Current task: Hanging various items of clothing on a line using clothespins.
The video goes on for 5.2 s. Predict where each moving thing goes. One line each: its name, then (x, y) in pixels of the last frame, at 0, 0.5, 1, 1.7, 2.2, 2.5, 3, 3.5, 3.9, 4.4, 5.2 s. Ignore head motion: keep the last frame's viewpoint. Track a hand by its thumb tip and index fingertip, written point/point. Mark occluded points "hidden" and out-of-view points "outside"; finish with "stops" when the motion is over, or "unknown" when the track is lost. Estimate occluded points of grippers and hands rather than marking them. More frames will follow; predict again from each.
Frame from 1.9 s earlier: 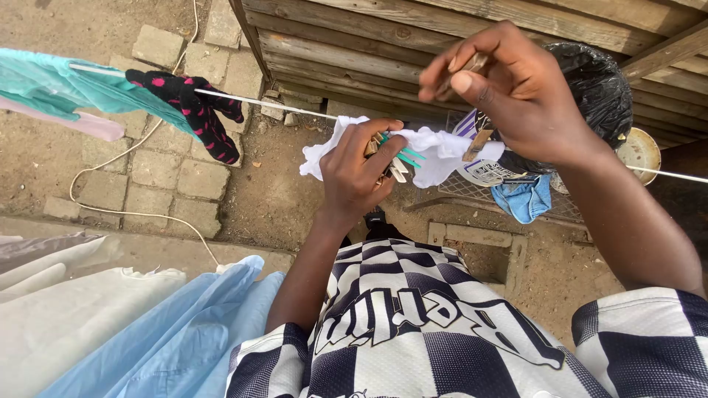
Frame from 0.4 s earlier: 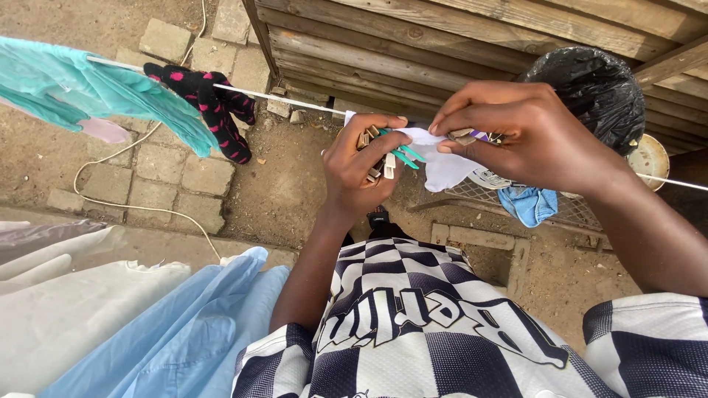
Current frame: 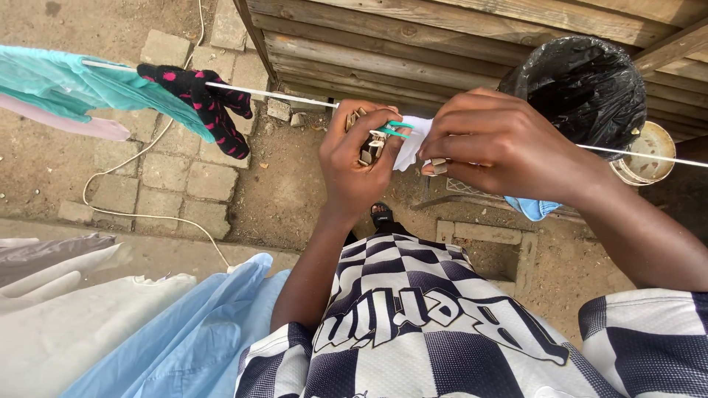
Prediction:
bunch of clothespins: (370, 138) (374, 140) (375, 145) (383, 151) (311, 166) (217, 117) (190, 123) (219, 84) (193, 71) (190, 134) (260, 139)
white garment: (412, 139) (435, 148) (440, 148) (410, 163) (393, 169) (346, 181) (299, 185) (317, 158) (306, 150) (302, 169) (320, 177)
dark wooden clothespin: (434, 167) (458, 79) (426, 113) (424, 136) (423, 151) (402, 173) stops
green clothespin: (396, 129) (404, 135) (406, 141) (407, 149) (334, 157) (206, 71) (161, 65) (262, 65) (235, 49) (224, 114) (279, 119)
left hand: (401, 135)/(396, 116) (405, 139)/(399, 120) (398, 146)/(398, 125) (396, 158)/(397, 138) (349, 157)/(347, 144) (254, 87)/(237, 75) (202, 88)/(183, 64) (270, 79)/(247, 40) (245, 63)/(228, 38) (227, 126)/(216, 105) (285, 125)/(267, 128)
right hand: (446, 176)/(432, 158) (441, 107)/(445, 91) (428, 99)/(447, 110) (421, 150)/(432, 138) (428, 141)/(441, 128) (435, 169)/(470, 111) (267, 120)/(275, 91) (284, 59)/(279, 39) (286, 75)/(285, 48) (282, 130)/(277, 121) (291, 132)/(298, 121)

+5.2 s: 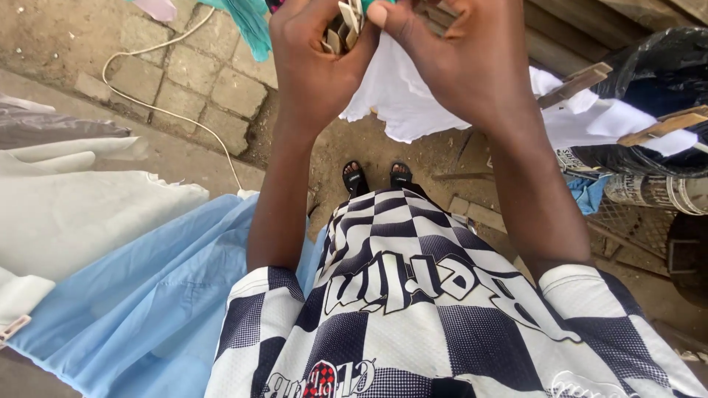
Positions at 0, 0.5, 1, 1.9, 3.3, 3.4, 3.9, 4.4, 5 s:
bunch of clothespins: (343, 27) (341, 34) (340, 40) (290, 49) outside outside (329, 59) (342, 50) (246, 129)
white garment: (400, 94) (428, 96) (424, 83) (420, 89) (392, 89) (389, 91) (389, 114) (408, 101) (405, 99)
green clothespin: (376, 3) hidden hidden (378, 3) (383, 19) (385, 15) (376, 34) outside outside
black sock with pink dots: outside outside outside outside outside outside (328, 3) outside outside
right hand: (390, 23)/(401, 11) (450, 29)/(453, 57) (462, 8)/(461, 37) (396, 6)/outside (378, 3)/outside (381, 4)/outside (373, 29)/(378, 18) outside (386, 53)/(395, 9)

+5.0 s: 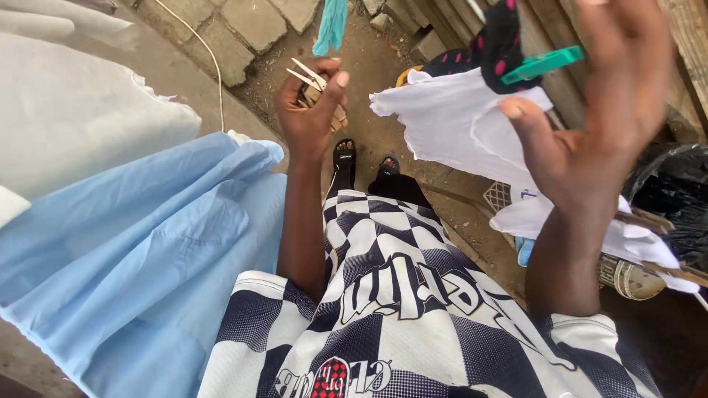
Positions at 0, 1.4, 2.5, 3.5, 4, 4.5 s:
bunch of clothespins: (315, 92) (372, 155) outside outside outside outside
left hand: (346, 79)/(339, 67) (374, 152)/(382, 156) outside outside outside outside

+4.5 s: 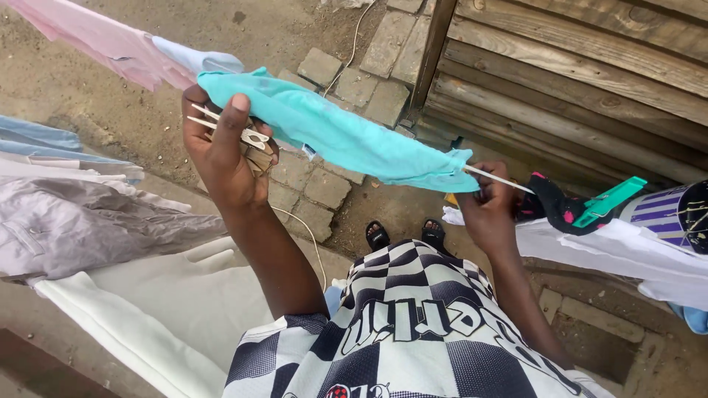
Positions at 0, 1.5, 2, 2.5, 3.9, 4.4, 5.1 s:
bunch of clothespins: (252, 144) (275, 4) (260, 50) (246, 90) (306, 184) (428, 171) (438, 167)
turquoise garment: (332, 130) (476, 43) outside (438, 62) (381, 157) (465, 185) (405, 151)
brown wooden clothespin: hidden hidden hidden hidden hidden (498, 156) (469, 142)
white clothespin: (234, 128) outside (244, 18) (229, 62) (311, 189) (436, 178) (445, 175)
left hand: (240, 100)/(228, 87) outside outside (248, 34)/outside (335, 158)/(327, 148) (457, 173)/(460, 157) (462, 167)/(463, 150)

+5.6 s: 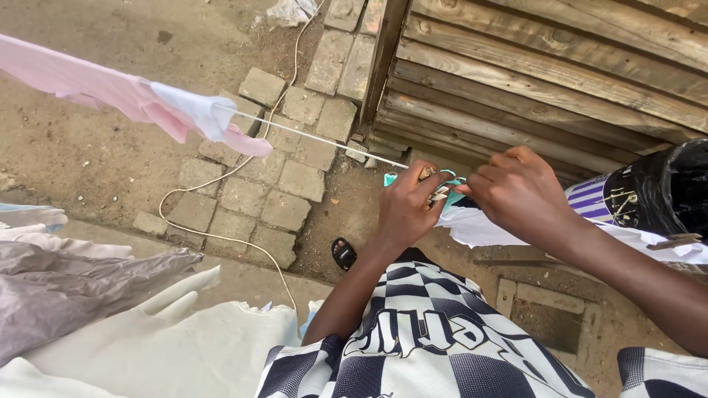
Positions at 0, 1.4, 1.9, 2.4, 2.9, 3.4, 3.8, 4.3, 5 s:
bunch of clothespins: (433, 186) (380, 185) (287, 134) (288, 106) (253, 159) (261, 175) (264, 168) (265, 167) (272, 177)
turquoise garment: (448, 188) (435, 216) (383, 184) (374, 166) (352, 189) (328, 217) (352, 209) (352, 209) (312, 216)
white clothespin: (439, 193) (381, 186) (286, 129) (287, 97) (245, 157) (259, 180) hidden hidden (301, 169)
left hand: (445, 195)/(452, 174) (389, 203)/(399, 185) (310, 129)/(312, 120) (315, 100)/(316, 84) (268, 130)/(257, 125) (288, 164)/(247, 118) (293, 165)/(244, 110) (297, 160)/(267, 113) (293, 174)/(277, 131)

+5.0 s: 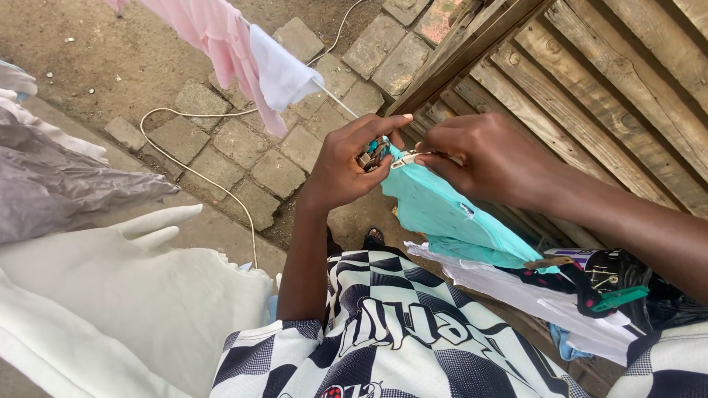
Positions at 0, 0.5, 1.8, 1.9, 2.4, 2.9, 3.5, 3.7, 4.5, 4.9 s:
bunch of clothespins: (373, 154) (370, 157) (287, 78) (306, 86) (331, 129) (342, 127) (348, 123) (339, 129) (345, 130) (345, 128)
turquoise garment: (448, 219) (445, 170) stops
white clothespin: (409, 158) (424, 158) (442, 122) stops
small white cloth: (283, 73) (283, 73) (275, 28) (279, 29) (392, 99) (412, 67) (391, 109) (383, 117) stops
light wooden clothespin: hidden hidden (347, 19) (350, 24) (481, 61) (508, 24) (430, 76) (414, 70) (405, 86) (387, 103)
left hand: (390, 158)/(408, 112) (391, 172)/(364, 65) (307, 64)/(288, 32) (319, 68)/(307, 52) (358, 114)/(347, 90) (380, 122)/(378, 121) (385, 116)/(377, 122) (375, 125)/(376, 121) (380, 122)/(365, 125) (378, 119)/(362, 122)
right hand: (422, 164)/(431, 162) (408, 146)/(383, 126) (315, 52)/(313, 29) (317, 55)/(328, 52) (439, 98)/(444, 104) (464, 38)/(463, 44) (419, 38)/(410, 59) (418, 58)/(395, 53) (411, 82)/(416, 76) (389, 83)/(418, 95)

